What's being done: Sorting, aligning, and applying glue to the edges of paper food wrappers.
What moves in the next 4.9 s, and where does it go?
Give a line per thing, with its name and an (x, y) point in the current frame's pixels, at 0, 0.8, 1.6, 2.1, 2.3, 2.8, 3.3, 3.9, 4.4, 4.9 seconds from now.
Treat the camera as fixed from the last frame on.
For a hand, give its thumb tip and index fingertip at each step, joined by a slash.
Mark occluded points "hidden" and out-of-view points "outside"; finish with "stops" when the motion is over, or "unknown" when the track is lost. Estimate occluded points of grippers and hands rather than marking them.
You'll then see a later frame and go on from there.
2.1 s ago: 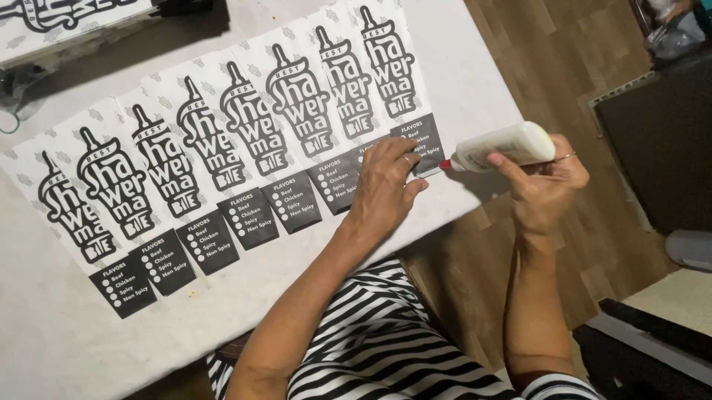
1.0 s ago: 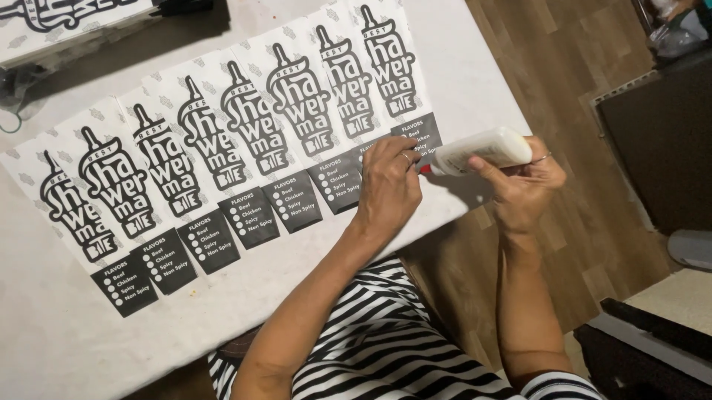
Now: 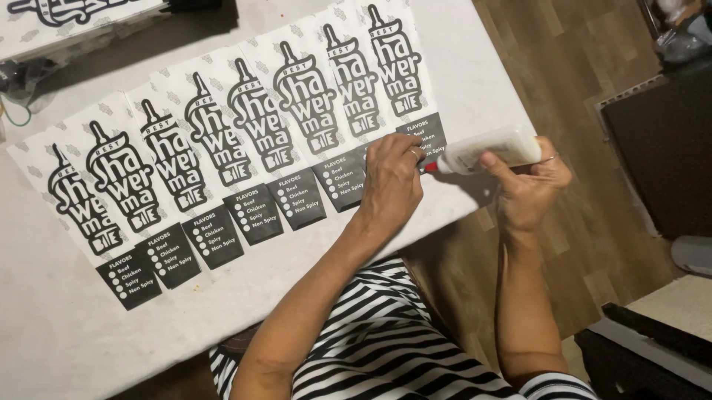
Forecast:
white glue bottle with red tip: (489, 150) (463, 163) (439, 172) (485, 163) (446, 168) (384, 188) (408, 180) (428, 170) (346, 198) (377, 185)
left hand: (407, 166)/(423, 155) (390, 201)/(385, 177) (377, 182)/(384, 178) (353, 182)/(365, 180) (340, 202)/(340, 195) (349, 224)/(338, 198) (340, 206)/(338, 199) (294, 208)/(304, 205) (304, 243)/(293, 218) (300, 228)/(294, 219)
right hand: (484, 151)/(507, 150) (456, 168)/(483, 156) (432, 175)/(457, 163) (481, 158)/(502, 149) (442, 170)/(461, 160) (381, 197)/(402, 176) (406, 187)/(425, 171) (423, 173)/(443, 161) (344, 207)/(360, 186) (375, 192)/(394, 174)

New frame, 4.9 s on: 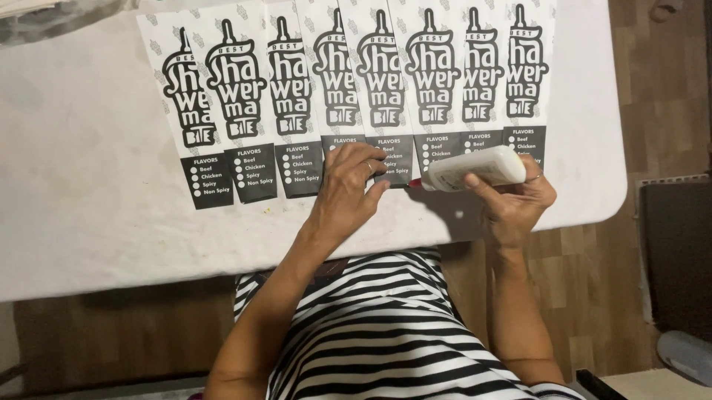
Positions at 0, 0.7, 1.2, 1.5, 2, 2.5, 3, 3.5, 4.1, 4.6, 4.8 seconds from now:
white glue bottle with red tip: (474, 169) (483, 167) (399, 165) (395, 164) (383, 165) (423, 155) (335, 167) (372, 162) (381, 159) (299, 165) (268, 170)
left hand: (386, 185)/(384, 174) (354, 170)/(363, 169) (339, 200)/(339, 177) (339, 195)/(338, 176) (330, 180)/(338, 177) (292, 177)/(304, 176) (298, 212)/(294, 184) (295, 194)/(292, 183) (259, 185)/(281, 183) (249, 212)/(241, 190) (247, 215)/(238, 193)
right hand: (469, 175)/(495, 164) (478, 169)/(501, 161) (390, 174)/(415, 158) (388, 173)/(411, 155) (378, 175)/(404, 158) (416, 160)/(441, 147) (329, 180)/(350, 158) (364, 173)/(384, 154) (374, 166)/(397, 150) (293, 177)/(310, 155) (264, 182)/(278, 158)

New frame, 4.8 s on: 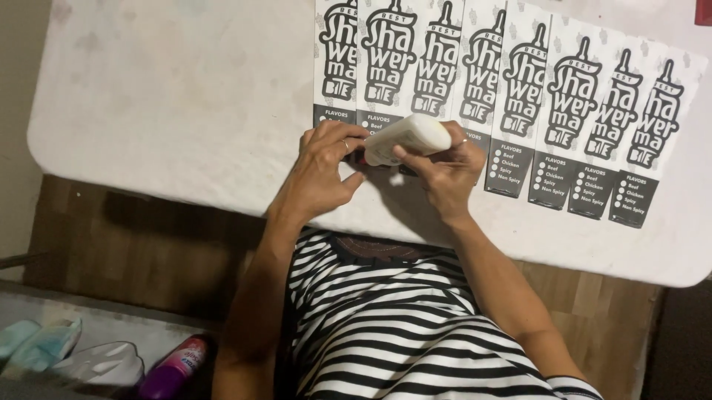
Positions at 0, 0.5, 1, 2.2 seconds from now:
white glue bottle with red tip: (407, 140) (442, 142) (451, 145) (400, 131)
left hand: (363, 177)/(365, 154) (365, 162)/(367, 151) (345, 148)/(365, 153) (320, 158)/(323, 145)
right hand: (398, 150)/(422, 132) (430, 149)/(456, 135) (441, 149)/(468, 137) (391, 139)/(412, 120)

